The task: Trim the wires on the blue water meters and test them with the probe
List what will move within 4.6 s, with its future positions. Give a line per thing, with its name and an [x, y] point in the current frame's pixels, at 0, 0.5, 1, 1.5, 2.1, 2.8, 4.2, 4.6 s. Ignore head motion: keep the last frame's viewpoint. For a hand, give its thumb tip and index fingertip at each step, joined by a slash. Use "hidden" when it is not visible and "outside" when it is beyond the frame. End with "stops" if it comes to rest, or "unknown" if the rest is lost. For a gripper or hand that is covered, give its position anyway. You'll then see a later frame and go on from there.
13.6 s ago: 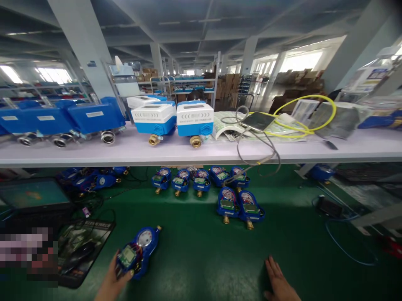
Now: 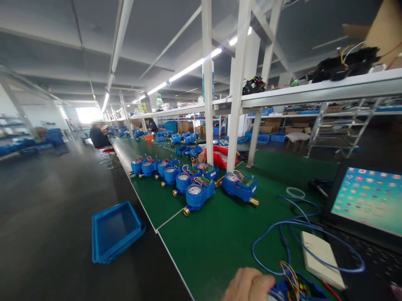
blue water meter with open circuit board: [294, 290] [293, 300] outside outside outside outside outside outside
blue water meter: [200, 194] [198, 193] [218, 208] [220, 211] stops
left hand: outside/[272, 285] [196, 191]/[189, 185] [216, 223]/[205, 204] [275, 265]/[273, 235] [284, 259]/[281, 266] [285, 261]/[281, 258] [279, 282]/[284, 285] [282, 269]/[286, 277]

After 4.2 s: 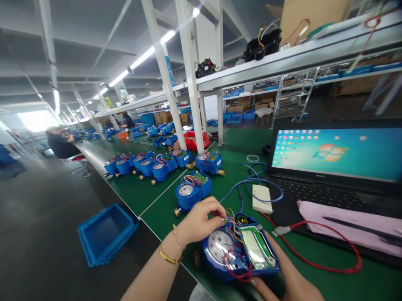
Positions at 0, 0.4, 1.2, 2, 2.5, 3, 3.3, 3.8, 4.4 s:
blue water meter with open circuit board: [237, 249] [234, 244] [235, 242] [232, 234] [230, 242] [229, 243] [230, 242] [235, 237] [236, 248]
blue-handled wire cutters: outside outside outside outside outside outside [358, 288] [240, 191] [229, 197]
left hand: [222, 220]/[224, 221] [223, 211]/[226, 216] [228, 212]/[225, 210] [219, 208]/[218, 207] [220, 215]/[220, 219] [219, 213]/[222, 212] [224, 216]/[222, 218] [229, 212]/[228, 213] [224, 219]/[226, 219]

